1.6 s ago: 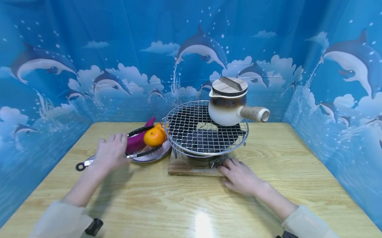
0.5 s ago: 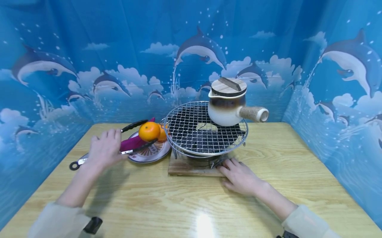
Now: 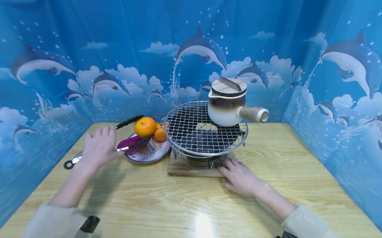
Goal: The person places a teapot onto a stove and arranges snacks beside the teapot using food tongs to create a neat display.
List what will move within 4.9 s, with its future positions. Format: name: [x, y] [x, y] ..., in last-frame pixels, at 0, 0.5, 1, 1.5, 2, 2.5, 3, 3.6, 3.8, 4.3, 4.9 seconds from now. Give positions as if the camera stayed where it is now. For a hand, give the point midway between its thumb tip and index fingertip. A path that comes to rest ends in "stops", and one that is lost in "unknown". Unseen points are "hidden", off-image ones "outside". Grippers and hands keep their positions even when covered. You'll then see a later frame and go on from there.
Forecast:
black-tipped metal tongs: [114, 140] [113, 138] [111, 135] [111, 132] [111, 130] [107, 128] [105, 127] [111, 126] [112, 125] [118, 124] [126, 126]
large orange: [146, 127] [144, 124] [144, 121] [145, 117] [146, 114] [143, 111] [143, 111] [149, 110] [150, 110] [158, 110] [167, 112]
left hand: [118, 140] [116, 138] [115, 136] [115, 133] [114, 130] [112, 128] [110, 128] [115, 127] [117, 126] [123, 126] [130, 127]

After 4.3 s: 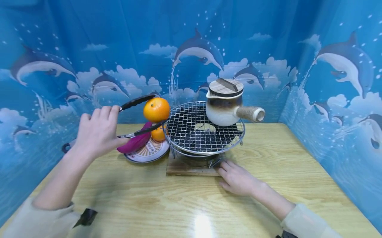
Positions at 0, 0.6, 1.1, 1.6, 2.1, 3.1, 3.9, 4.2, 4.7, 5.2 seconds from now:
black-tipped metal tongs: [118, 124] [126, 126] [132, 126] [138, 125] [145, 126] [161, 128] [171, 130] [174, 130] [180, 132] [184, 133]
large orange: [156, 110] [165, 112] [172, 114] [177, 115] [185, 117] [200, 122] [209, 124] [213, 126] [219, 128] [222, 130]
left hand: [122, 125] [130, 127] [137, 127] [142, 127] [149, 128] [163, 129] [174, 131] [177, 131] [184, 132] [188, 134]

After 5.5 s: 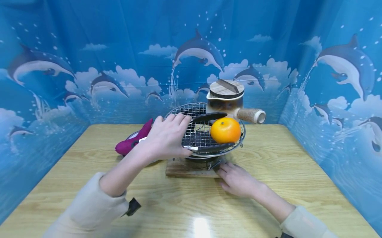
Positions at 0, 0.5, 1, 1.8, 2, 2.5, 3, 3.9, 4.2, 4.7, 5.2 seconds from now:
black-tipped metal tongs: [187, 135] [189, 136] [190, 136] [191, 136] [191, 136] [191, 135] [188, 134] [170, 128] [162, 124] [150, 119] [137, 117]
left hand: [191, 136] [194, 138] [195, 137] [195, 137] [195, 136] [194, 136] [192, 136] [172, 128] [165, 126] [153, 120] [139, 117]

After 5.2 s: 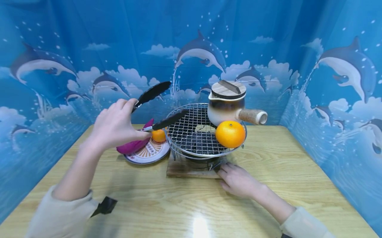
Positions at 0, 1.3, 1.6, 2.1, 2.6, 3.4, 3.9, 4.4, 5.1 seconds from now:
black-tipped metal tongs: [139, 117] [123, 123] [120, 125] [118, 127] [121, 133] [124, 137] [127, 140] [129, 141] [132, 142]
left hand: [142, 117] [126, 122] [123, 124] [121, 127] [123, 134] [125, 139] [128, 142] [130, 143] [134, 143]

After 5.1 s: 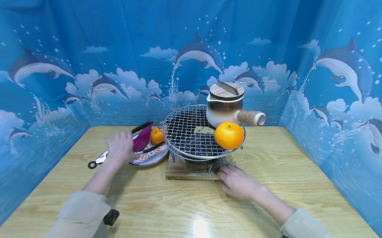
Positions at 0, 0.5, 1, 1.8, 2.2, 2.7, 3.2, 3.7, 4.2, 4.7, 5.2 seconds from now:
black-tipped metal tongs: [131, 144] [134, 144] [135, 145] [136, 145] [137, 145] [137, 145] [135, 145] [134, 143] [130, 142] [126, 142] [123, 139]
small orange: [158, 136] [158, 136] [158, 136] [158, 136] [158, 136] [158, 136] [156, 135] [156, 132] [153, 130] [150, 130] [149, 126]
left hand: [133, 145] [135, 145] [136, 146] [138, 146] [139, 147] [138, 146] [137, 146] [135, 144] [132, 144] [128, 142] [125, 139]

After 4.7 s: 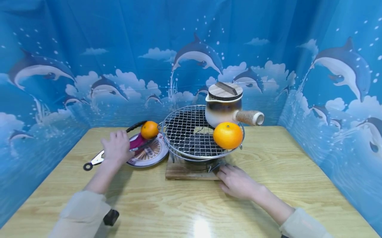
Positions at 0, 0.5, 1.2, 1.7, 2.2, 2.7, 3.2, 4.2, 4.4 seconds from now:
black-tipped metal tongs: [126, 143] [123, 140] [116, 137] [114, 135] [112, 136] [113, 136] [115, 135] [122, 130] [122, 130]
small orange: [150, 130] [148, 127] [143, 121] [142, 118] [140, 119] [141, 119] [143, 118] [152, 113] [153, 112]
left hand: [128, 143] [124, 140] [118, 137] [116, 135] [114, 136] [115, 136] [116, 135] [123, 131] [123, 131]

